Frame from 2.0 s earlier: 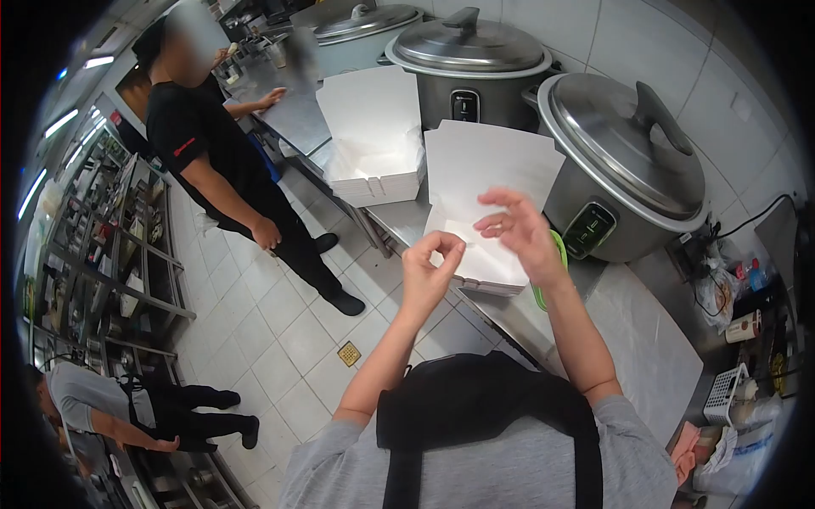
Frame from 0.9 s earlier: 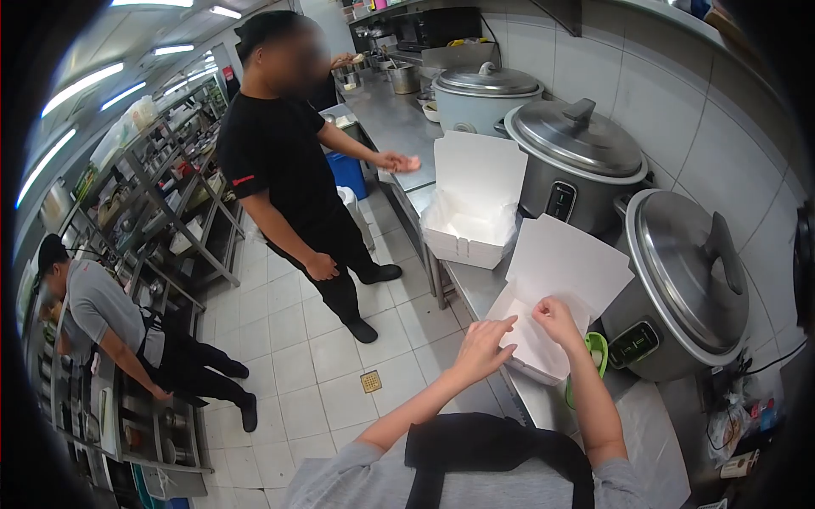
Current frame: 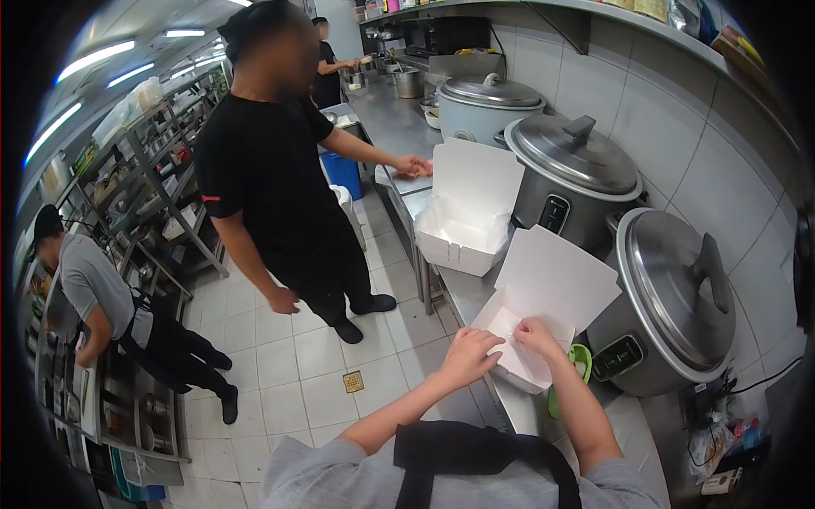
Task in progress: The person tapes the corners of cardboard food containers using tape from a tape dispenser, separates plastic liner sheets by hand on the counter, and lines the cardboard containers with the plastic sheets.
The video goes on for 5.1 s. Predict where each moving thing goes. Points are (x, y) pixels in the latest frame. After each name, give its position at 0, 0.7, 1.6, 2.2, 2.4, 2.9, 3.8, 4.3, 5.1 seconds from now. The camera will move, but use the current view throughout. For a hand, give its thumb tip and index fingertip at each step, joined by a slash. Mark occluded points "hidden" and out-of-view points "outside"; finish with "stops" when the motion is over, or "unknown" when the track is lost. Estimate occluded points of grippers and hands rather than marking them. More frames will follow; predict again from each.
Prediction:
translucent plastic liner sheet: (622, 456) (622, 456) (622, 456) (622, 456) (622, 456) (622, 456) (622, 456) (622, 456) (657, 486)
left hand: (498, 356)/(502, 342) (399, 446)/(467, 433) (322, 434)/(368, 400) (511, 340)/(514, 335) (509, 343)/(508, 342) (497, 340)/(495, 339) (584, 499)/(592, 492) (545, 453)/(549, 446) (553, 441)/(556, 438)
right hand: (514, 335)/(517, 336) (514, 334)/(515, 335) (516, 332)/(516, 332) (510, 336)/(516, 334) (512, 338)/(524, 328) (528, 329)/(533, 317) outside (555, 470)/(561, 469) (563, 463)/(565, 463)

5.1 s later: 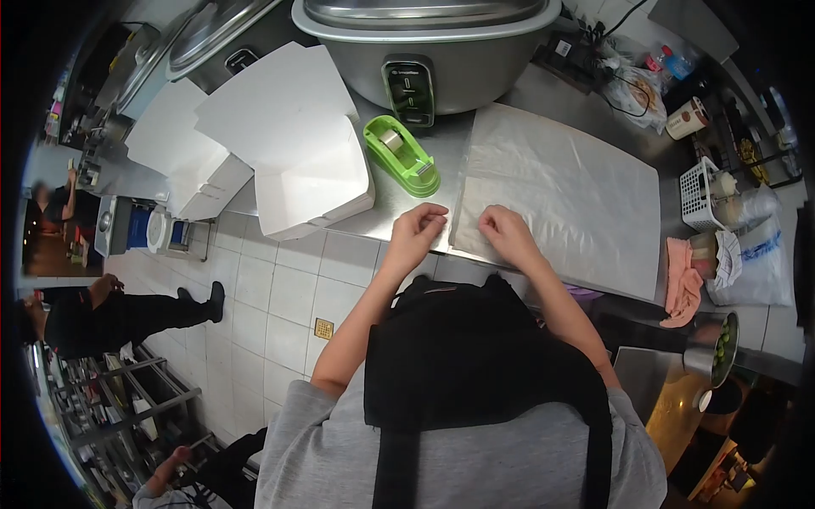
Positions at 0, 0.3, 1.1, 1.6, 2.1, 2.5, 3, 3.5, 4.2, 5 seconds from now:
left hand: (442, 220)/(446, 214) (508, 224)/(514, 213) (564, 238)/(567, 229) (561, 193)/(561, 174) (576, 166)/(578, 148) (580, 150)/(579, 144) (588, 144)/(589, 137) (591, 143)/(593, 132) (563, 257)/(563, 216) (637, 285)/(641, 276)
right hand: (483, 225)/(486, 223) (528, 214)/(525, 222) (605, 257)/(611, 252) (611, 239)/(609, 224) (610, 272)/(613, 245) (606, 274)/(607, 249) (608, 272)/(608, 257) (610, 275)/(618, 257) (563, 191)/(560, 166) (649, 292)/(660, 289)

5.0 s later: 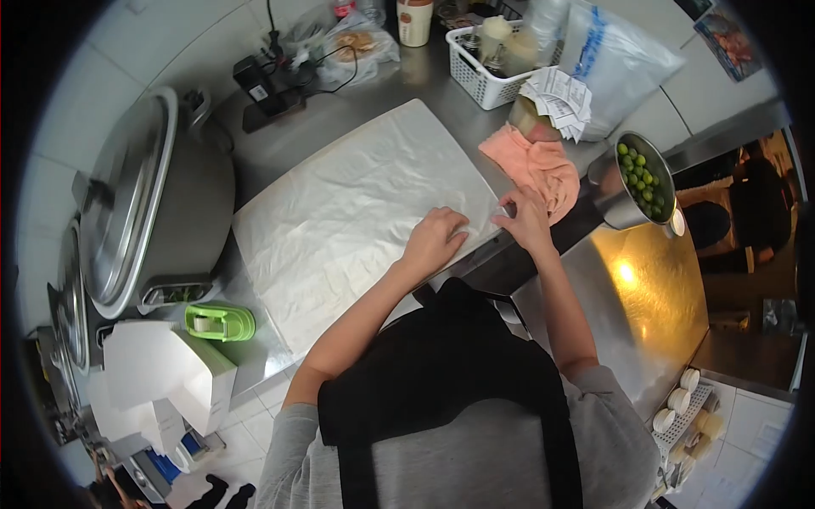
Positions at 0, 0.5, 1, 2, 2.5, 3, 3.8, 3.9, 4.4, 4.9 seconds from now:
translucent plastic liner sheet: (376, 219) (371, 218) (373, 214) (396, 202) (376, 211) (365, 221) (362, 224) (361, 224) (365, 237) (357, 232)
left hand: (465, 238)/(464, 223) (478, 216)/(466, 214) (484, 208)/(474, 204) (416, 226)/(414, 231) (393, 254)/(392, 257) (393, 256)/(395, 258) (368, 285)/(374, 290) (365, 281)/(371, 288) (367, 280)/(365, 283) (357, 290)/(362, 292)
right hand: (496, 220)/(506, 206) (486, 205)/(491, 191) (480, 202)/(495, 209) (503, 213)/(505, 190) (403, 157)/(391, 148) (383, 174)/(386, 180) (317, 181)/(314, 178) (321, 174)/(315, 171) (342, 238)/(338, 244) (314, 185)/(312, 179)

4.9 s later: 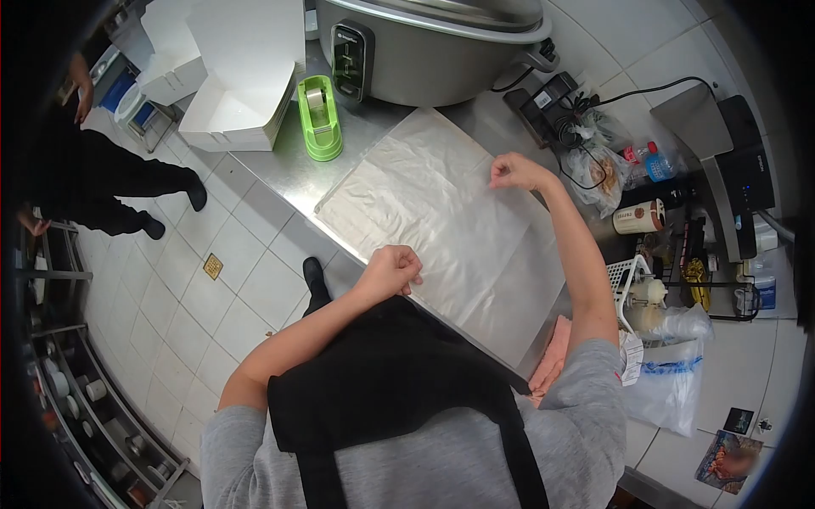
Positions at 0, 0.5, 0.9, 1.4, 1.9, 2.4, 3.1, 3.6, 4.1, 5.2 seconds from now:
translucent plastic liner sheet: (456, 239) (454, 235) (452, 233) (456, 230) (456, 230) (467, 233) (475, 222) (308, 106) (229, 88) (231, 97)
left hand: (418, 265)/(416, 269) (415, 263)/(412, 271) (414, 264)/(409, 272) (440, 278)/(454, 239) (442, 220)/(453, 196) (479, 183)/(477, 179) (501, 180)/(516, 126) (316, 49)/(318, 30) (180, 86)/(181, 85) (186, 86)/(189, 78)
right hand: (493, 187)/(497, 183) (491, 174)/(489, 165) (485, 169)/(489, 163) (453, 204)/(479, 174) (451, 266)/(484, 230) (443, 300)/(474, 259) (541, 208)/(539, 196) (395, 137)/(394, 76) (296, 67)/(299, 69) (313, 93)/(332, 77)

